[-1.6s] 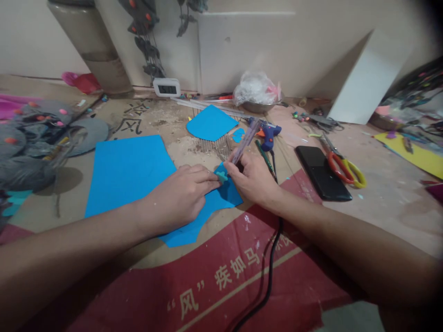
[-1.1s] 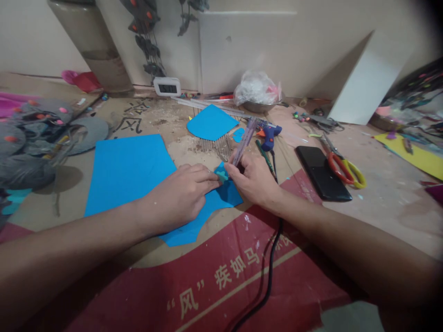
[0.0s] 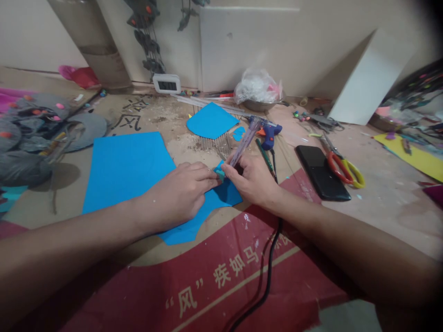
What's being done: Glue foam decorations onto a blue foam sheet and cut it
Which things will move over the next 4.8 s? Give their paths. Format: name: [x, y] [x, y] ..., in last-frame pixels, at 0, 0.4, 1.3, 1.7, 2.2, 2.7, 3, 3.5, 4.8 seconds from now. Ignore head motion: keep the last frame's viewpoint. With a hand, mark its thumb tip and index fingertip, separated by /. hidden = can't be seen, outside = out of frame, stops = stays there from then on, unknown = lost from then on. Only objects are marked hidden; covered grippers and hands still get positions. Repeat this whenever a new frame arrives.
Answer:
translucent purple pen: [242, 145] [243, 145] [263, 138] [260, 139] [257, 141] [255, 149] [249, 155] [247, 157] [246, 158]
left hand: [203, 189]/[223, 185] [201, 189]/[223, 185] [202, 190]/[222, 186] [201, 190]/[221, 187] [202, 185]/[222, 187] [194, 178]/[217, 176] [191, 178]/[216, 179] [192, 179]/[215, 179] [191, 178]/[216, 175]
right hand: [223, 165]/[226, 173] [222, 167]/[228, 176] [238, 141]/[237, 151] [234, 143]/[234, 155] [231, 145]/[233, 157] [228, 161]/[230, 169] [218, 175]/[224, 185] [214, 177]/[219, 183] [215, 178]/[217, 181]

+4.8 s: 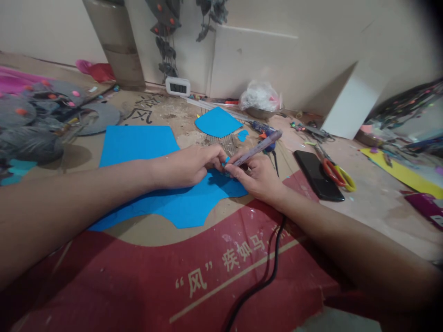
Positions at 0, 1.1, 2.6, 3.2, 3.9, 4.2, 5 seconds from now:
left hand: [200, 169]/[224, 167] [200, 170]/[224, 166] [200, 170]/[223, 171] [235, 196]/[231, 187] [248, 221]/[233, 189] [246, 221]/[234, 190] [247, 217]/[234, 191]
right hand: [225, 167]/[225, 173] [225, 166]/[228, 174] [233, 154]/[230, 160] [232, 157]/[229, 161] [233, 153]/[230, 158] [230, 149]/[229, 156] [232, 152]/[233, 159]

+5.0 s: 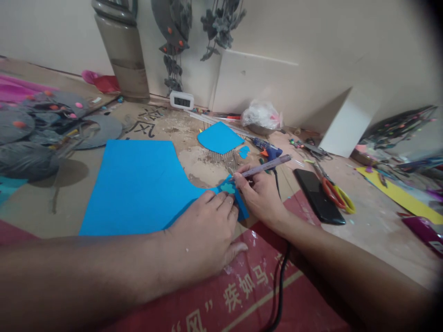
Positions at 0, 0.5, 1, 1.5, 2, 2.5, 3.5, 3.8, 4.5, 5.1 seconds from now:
translucent purple pen: [261, 168] [263, 168] [258, 169] [255, 169] [251, 169] stops
right hand: [235, 173]/[235, 179] [237, 172]/[237, 179] [235, 174]/[235, 183] [233, 175]/[233, 184] [231, 174]/[231, 182] [230, 175]/[231, 183] [228, 176]/[228, 183] stops

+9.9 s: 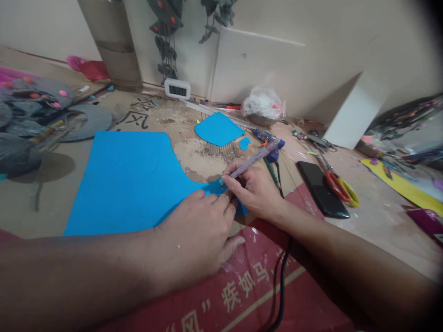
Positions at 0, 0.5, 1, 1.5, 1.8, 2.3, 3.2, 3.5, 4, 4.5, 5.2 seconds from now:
translucent purple pen: [250, 161] [265, 158] [275, 154] [259, 165] [249, 182] [249, 182] [248, 184] [248, 186] [247, 187] [247, 187] [285, 171]
left hand: [245, 236]/[235, 207] [244, 236]/[237, 204] [244, 236]/[237, 203] [243, 234]/[238, 203] [243, 236]/[237, 203] [243, 235]/[238, 203] [240, 234]/[238, 206] [228, 185]/[231, 185] [226, 179]/[219, 177] [224, 182]/[221, 178] [223, 182]/[220, 178]
right hand: [223, 177]/[227, 184] [232, 166]/[232, 171] [244, 154]/[242, 159] [227, 174]/[236, 161] [226, 177]/[235, 164] [226, 177]/[235, 164] [227, 178]/[234, 165] [226, 178]/[233, 165] [226, 178]/[232, 166] [226, 177]/[232, 166] [252, 158]/[245, 166]

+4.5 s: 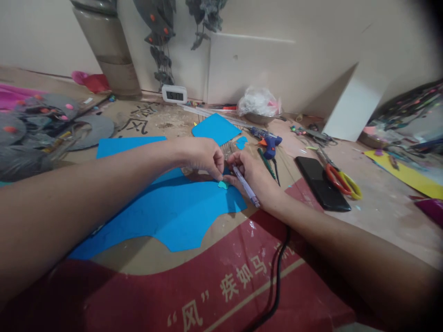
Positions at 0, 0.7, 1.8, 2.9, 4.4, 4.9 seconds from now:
translucent purple pen: [244, 184] [277, 166] [262, 178] [259, 178] [257, 176] [257, 174]
right hand: [223, 176]/[229, 165] [245, 156]/[240, 164] [229, 182]/[235, 187] [224, 184]/[233, 188] [221, 183]/[229, 188] [223, 178]/[233, 187]

